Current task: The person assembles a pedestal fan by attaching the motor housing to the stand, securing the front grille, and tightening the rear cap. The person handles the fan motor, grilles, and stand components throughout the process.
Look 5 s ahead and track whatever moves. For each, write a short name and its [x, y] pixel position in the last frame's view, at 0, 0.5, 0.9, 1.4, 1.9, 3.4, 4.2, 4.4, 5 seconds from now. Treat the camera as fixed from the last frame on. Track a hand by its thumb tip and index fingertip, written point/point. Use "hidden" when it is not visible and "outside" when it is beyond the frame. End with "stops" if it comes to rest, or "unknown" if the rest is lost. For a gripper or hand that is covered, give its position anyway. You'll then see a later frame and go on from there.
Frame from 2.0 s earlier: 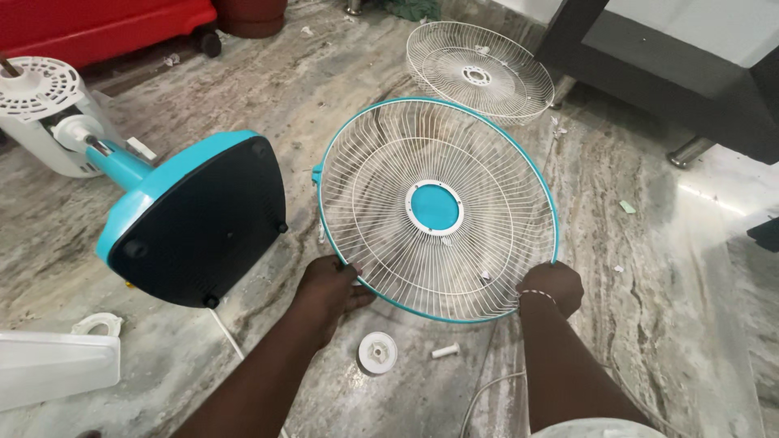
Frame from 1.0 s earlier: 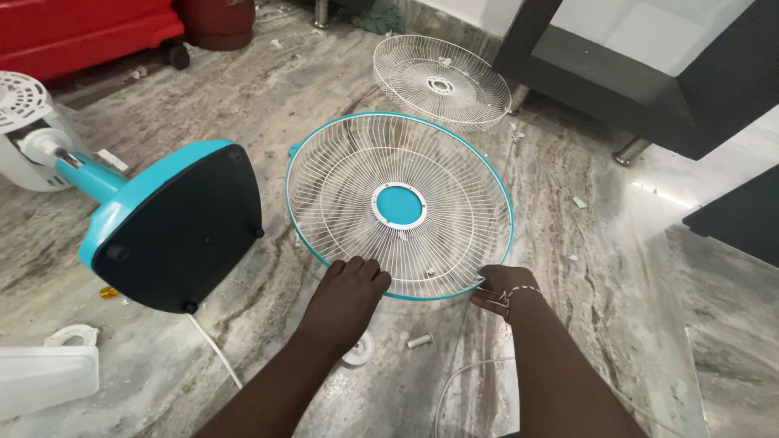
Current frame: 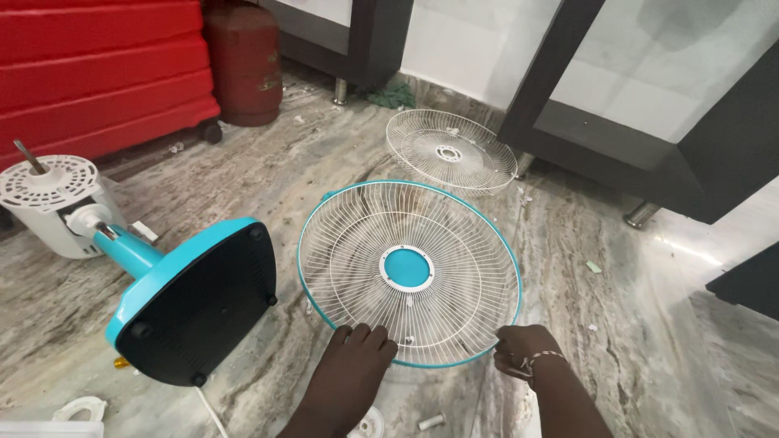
teal-rimmed wire fan grille: [408, 268] [398, 269] [403, 269] [400, 267] [401, 272] [383, 265] [388, 264] [385, 262] [367, 260]
small white plastic knob: [431, 422] [431, 422] [431, 422] [431, 422] [431, 422] [431, 422] [431, 422] [431, 422] [389, 355]
left hand: [379, 365]/[388, 355] [391, 373]/[393, 364] [394, 370]/[393, 366] [379, 370]/[382, 366] [399, 384]/[405, 372] [377, 370]/[387, 360] [411, 371]/[415, 360] [398, 363]/[403, 356] [247, 266]/[232, 283]
right hand: [499, 332]/[500, 341] [469, 345]/[477, 353] [482, 341]/[480, 352] [492, 328]/[491, 343] [483, 341]/[487, 347] [488, 307]/[482, 316] [455, 339]/[458, 346] [443, 392]/[438, 388] [399, 358]/[401, 363]

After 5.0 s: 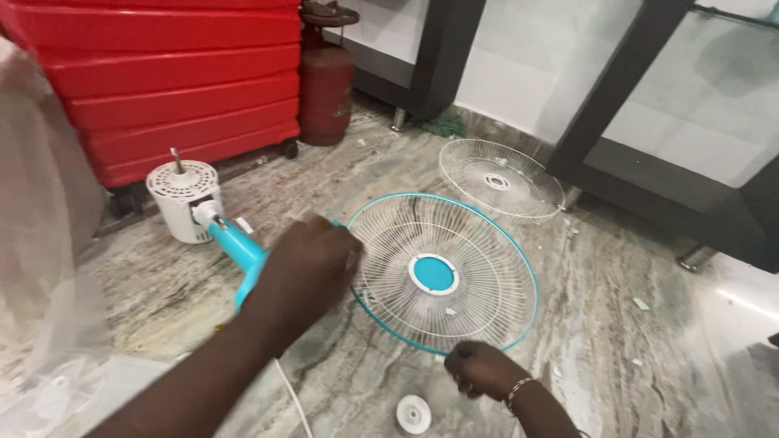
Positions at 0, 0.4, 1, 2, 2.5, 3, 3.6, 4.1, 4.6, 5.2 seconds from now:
teal fan stand with white motor: [243, 252] [255, 261] [259, 269] [311, 279] [348, 261] [351, 259] [335, 275] stops
small white plastic knob: [441, 359] [329, 232] [262, 226] [391, 150] [203, 38] [353, 86] [327, 95] [297, 98] [289, 89] [289, 96]
left hand: [344, 264]/[330, 275] [224, 234]/[226, 250] [227, 217]/[230, 231] [310, 235]/[272, 211] [355, 276]/[330, 244] [343, 275]/[318, 204] [313, 155]/[297, 111] [320, 161]/[304, 119] [314, 158]/[305, 117] [311, 158]/[303, 118]
right hand: [448, 364]/[449, 369] [339, 245]/[341, 235] [282, 241]/[283, 240] [410, 175]/[403, 168] [264, 66]/[280, 72] [375, 102]/[362, 112] [333, 110]/[347, 117] [306, 128]/[330, 107] [320, 115]/[328, 99] [317, 126]/[334, 111]

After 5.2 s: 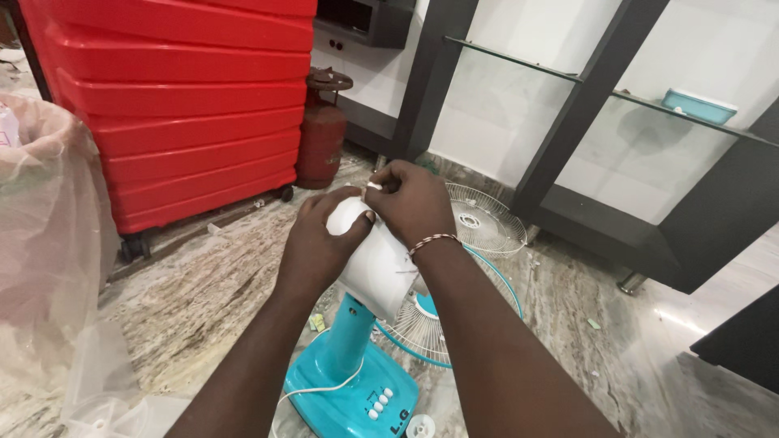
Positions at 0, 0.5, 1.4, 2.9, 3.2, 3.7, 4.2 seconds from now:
left hand: [368, 220]/[357, 191] [363, 214]/[356, 202] [368, 211]/[354, 200] [367, 203]/[357, 197] [366, 206]/[353, 192] [367, 205]/[352, 199] [376, 201]/[367, 201]
right hand: [369, 196]/[378, 185] [360, 196]/[370, 190] [350, 191]/[374, 188] [365, 179]/[362, 174] [361, 183]/[363, 187] [363, 181]/[366, 191] [362, 179]/[373, 185]

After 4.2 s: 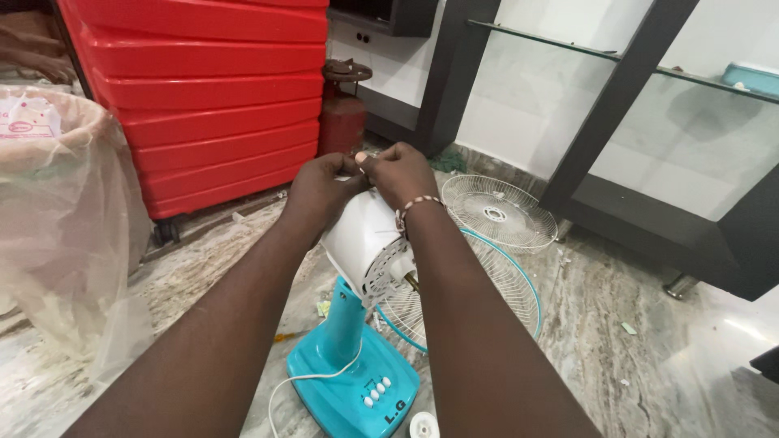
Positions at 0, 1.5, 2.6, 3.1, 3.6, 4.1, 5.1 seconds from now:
left hand: [372, 180]/[365, 180] [372, 177]/[363, 177] [376, 181]/[366, 173] [371, 179]/[369, 180] [373, 175]/[374, 172] [381, 180]/[368, 177] [394, 186]/[377, 175]
right hand: [361, 158]/[373, 165] [368, 162]/[366, 152] [365, 158]/[371, 165] [374, 167]/[377, 161] [370, 156]/[374, 169] [379, 162]/[379, 170] [368, 167]/[398, 173]

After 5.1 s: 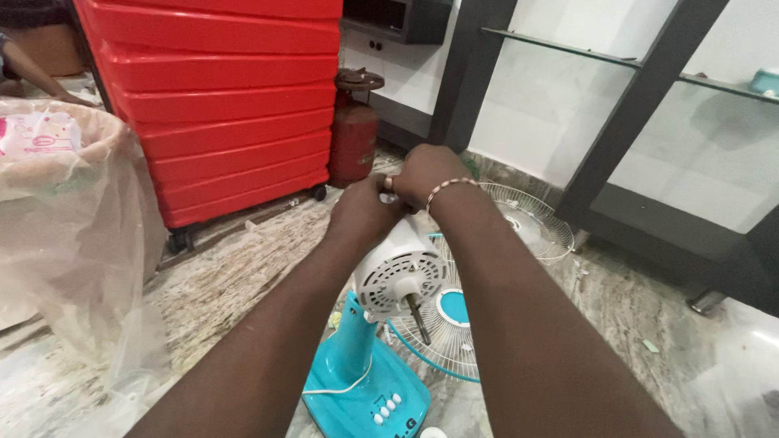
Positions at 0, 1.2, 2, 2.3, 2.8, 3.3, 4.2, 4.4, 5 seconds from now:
right hand: [385, 186]/[415, 192] [379, 184]/[390, 191] [383, 188]/[403, 200] [402, 194]/[408, 195] [402, 202]/[408, 198] [400, 183]/[407, 187] [401, 185]/[411, 197] [397, 186]/[410, 191] [405, 181]/[414, 188]

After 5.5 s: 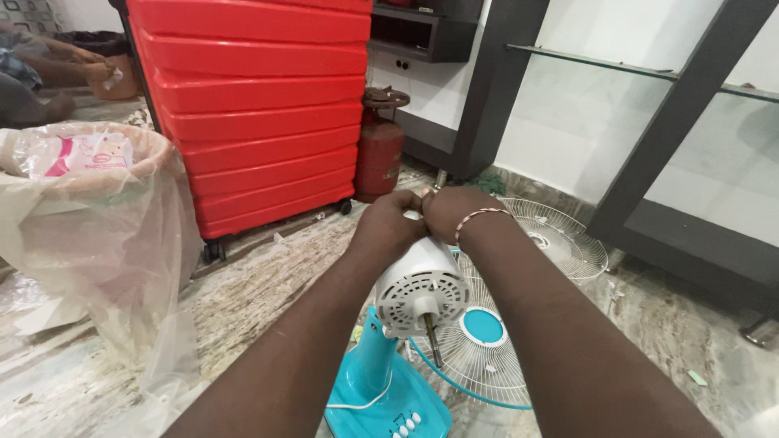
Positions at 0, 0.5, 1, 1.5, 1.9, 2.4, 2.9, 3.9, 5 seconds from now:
left hand: [431, 232]/[421, 216] [428, 226]/[424, 216] [421, 191]/[435, 215] [426, 201]/[430, 214] [442, 204]/[434, 209] [439, 204]/[429, 217] [436, 232]/[426, 218] [447, 238]/[433, 219] [436, 218]/[426, 200]
right hand: [422, 192]/[439, 218] [432, 191]/[445, 213] [441, 208]/[430, 213] [439, 197]/[416, 214] [441, 202]/[426, 223] [432, 222]/[431, 221] [438, 211]/[428, 196] [426, 200]/[422, 198] [422, 197]/[422, 195]

